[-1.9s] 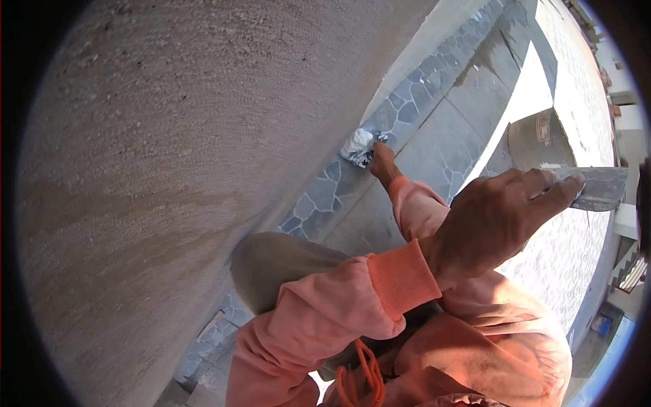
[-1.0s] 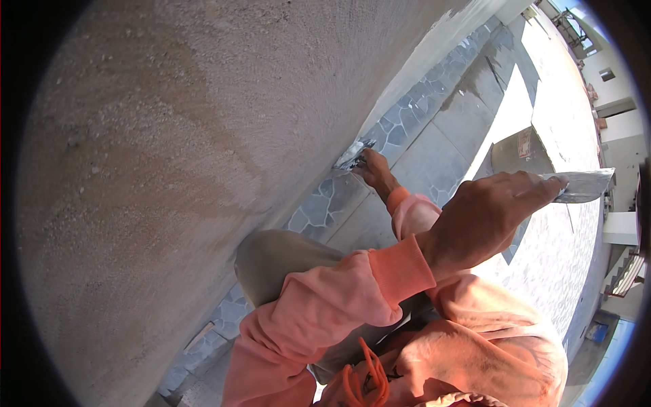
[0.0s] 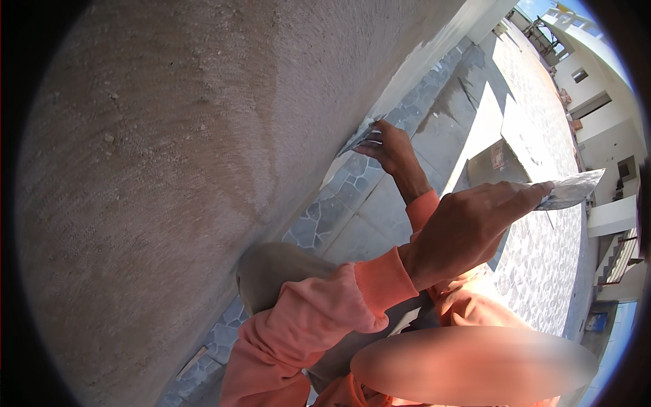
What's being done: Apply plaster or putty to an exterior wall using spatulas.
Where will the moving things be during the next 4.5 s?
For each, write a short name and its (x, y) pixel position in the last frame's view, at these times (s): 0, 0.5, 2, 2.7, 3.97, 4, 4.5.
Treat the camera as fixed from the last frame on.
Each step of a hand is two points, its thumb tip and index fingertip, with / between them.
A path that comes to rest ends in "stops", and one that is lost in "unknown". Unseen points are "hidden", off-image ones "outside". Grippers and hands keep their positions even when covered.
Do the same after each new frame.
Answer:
rectangular steel putty blade with square corners: (360, 136) (379, 99) (391, 89) (409, 53) (398, 77) (402, 72) (426, 26)
steel putty blade with a rounded corner: (566, 191) (505, 185) (351, 162) (349, 158) (336, 155) stops
left hand: (509, 213)/(546, 184) (444, 226)/(480, 192) (350, 206)/(339, 189) (354, 204)/(341, 188) (341, 199)/(326, 178) stops
right hand: (375, 122)/(365, 126) (405, 79)/(391, 86) (417, 77)/(406, 78) (443, 38)/(429, 39) (423, 61)/(408, 61) (427, 57)/(413, 57) (458, 13)/(443, 15)

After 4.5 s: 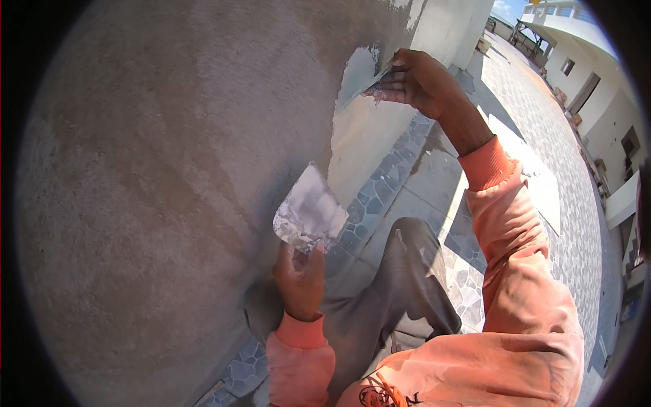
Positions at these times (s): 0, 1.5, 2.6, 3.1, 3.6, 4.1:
rectangular steel putty blade with square corners: (368, 83) (356, 172) (381, 147) (338, 168) (391, 146) (370, 238)
steel putty blade with a rounded corner: (310, 210) (279, 236) (278, 235) (278, 236) (322, 238) (331, 194)
left hand: (318, 246)/(305, 227) (291, 265)/(280, 261) (294, 265)/(278, 258) (295, 265)/(274, 252) (322, 269)/(301, 238) (335, 248)/(332, 242)
right hand: (392, 62)/(381, 68) (359, 191)/(358, 168) (385, 160)/(382, 152) (347, 186)/(347, 159) (406, 165)/(394, 153) (394, 260)/(374, 254)

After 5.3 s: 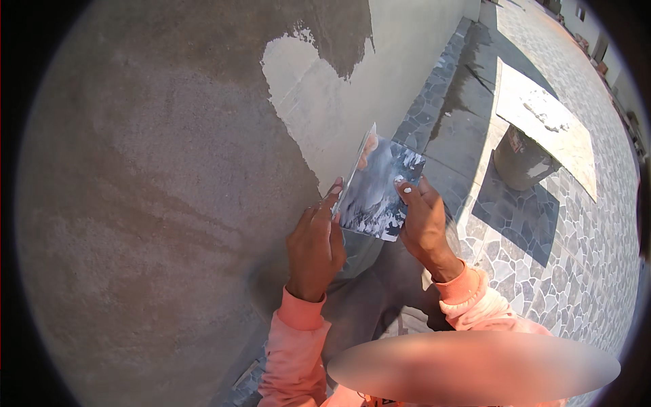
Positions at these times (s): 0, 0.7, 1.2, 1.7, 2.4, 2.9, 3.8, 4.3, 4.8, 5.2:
rectangular steel putty blade with square corners: (379, 188) (397, 117) outside outside (385, 4) outside (383, 162) (367, 209) (362, 215) (362, 215)
steel putty blade with a rounded corner: (353, 173) (345, 200) (325, 207) (327, 209) (315, 210) (315, 209) (269, 235) (266, 253) stops
left hand: (333, 219)/(333, 189) (324, 235)/(326, 209) (320, 235)/(315, 222) (322, 237)/(316, 223) (313, 236)/(308, 227) (313, 234)/(308, 226) (266, 262)/(248, 243) (260, 282)/(245, 260) stops
right hand: (399, 186)/(390, 176) (425, 113)/(413, 105) outside outside (392, 31)/(390, 17) outside (386, 160)/(383, 154) (368, 207)/(369, 208) (361, 215)/(364, 217) (362, 212)/(363, 214)

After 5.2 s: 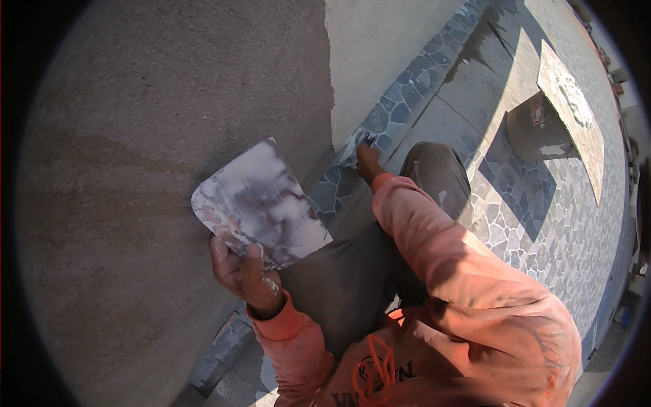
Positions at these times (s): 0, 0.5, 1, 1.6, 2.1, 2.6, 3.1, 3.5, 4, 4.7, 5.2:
rectangular steel putty blade with square corners: (357, 149) (351, 145) (350, 142) (347, 133) (342, 106) (346, 31) outside (409, 141) (537, 94) (572, 120) (574, 127)
steel putty blade with a rounded corner: (261, 206) (261, 204) (262, 203) (262, 203) (263, 204) (267, 202) (302, 189) (356, 56) (404, 118) (429, 139) (455, 144)
left hand: (253, 251)/(227, 213) (255, 251)/(226, 211) (256, 247)/(227, 210) (254, 245)/(229, 210) (254, 245)/(230, 210) (257, 243)/(233, 206) (261, 213)/(256, 192) (328, 142)/(338, 113) (401, 135)/(384, 98) (424, 134)/(411, 121) (443, 132)/(442, 130)
right hand: (359, 146)/(358, 148) (353, 162)/(355, 153) (344, 157)/(348, 146) (350, 123)/(344, 124) (356, 87)/(351, 95) outside/(353, 3) outside (445, 174)/(435, 140) (542, 127)/(545, 98) (582, 134)/(575, 122) (584, 142)/(576, 127)

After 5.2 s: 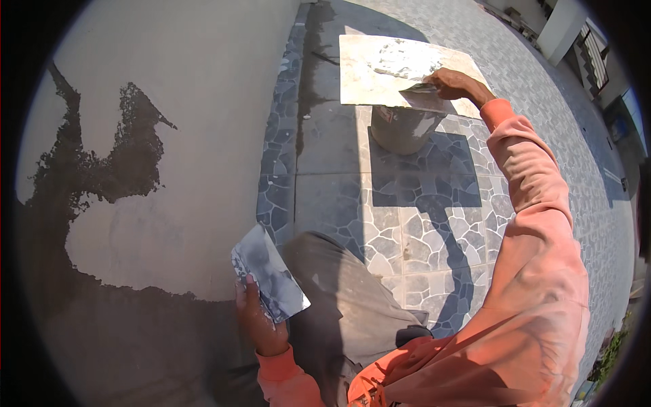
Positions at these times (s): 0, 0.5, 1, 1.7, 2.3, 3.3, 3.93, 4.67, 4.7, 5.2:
rectangular steel putty blade with square corners: (421, 88) (416, 80) (427, 79) (269, 220) (173, 187) hidden hidden hidden (53, 98) (121, 64)
steel putty blade with a rounded corner: (269, 275) (272, 286) (304, 253) (171, 259) (175, 290) (211, 304) (210, 305) stops
left hand: (244, 284)/(254, 271) (258, 294)/(261, 282) (298, 261)/(289, 250) (176, 300)/(171, 282) (190, 318)/(171, 315) (216, 323)/(204, 312) (213, 324)/(202, 312) (213, 324)/(202, 313) (213, 325)/(202, 313) (197, 322)/(200, 314)
right hand: (441, 90)/(424, 85) (437, 87)/(421, 81) (446, 79)/(431, 79) (293, 205)/(277, 195) (191, 158)/(187, 152) unknown

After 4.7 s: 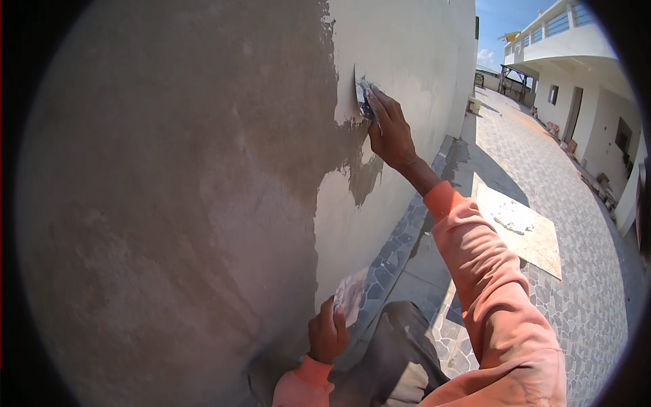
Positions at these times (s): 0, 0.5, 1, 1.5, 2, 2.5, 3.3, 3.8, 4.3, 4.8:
rectangular steel putty blade with square corners: (364, 95) (400, 126) (395, 75) (366, 173) (344, 314) (417, 280) (516, 229) (513, 232) (522, 230) (473, 256)
steel putty blade with a rounded corner: (351, 295) (338, 298) (341, 298) (344, 301) (336, 274) (343, 299) (338, 310) (345, 312) (399, 299) (423, 272)
left hand: (341, 309)/(337, 297) (321, 302)/(325, 300) (324, 301)/(327, 297) (326, 298)/(330, 299) (330, 305)/(341, 292) (336, 313)/(330, 294) (335, 329)/(328, 307) (341, 329)/(334, 306) (387, 304)/(389, 296) (412, 281)/(408, 269)
right hand: (380, 121)/(371, 92) (403, 152)/(403, 138) (395, 93)/(395, 83) (380, 199)/(376, 178) (371, 322)/(350, 319) (435, 295)/(422, 281) (521, 237)/(516, 227) (523, 243)/(516, 234) (529, 228)/(526, 228) (478, 272)/(480, 256)

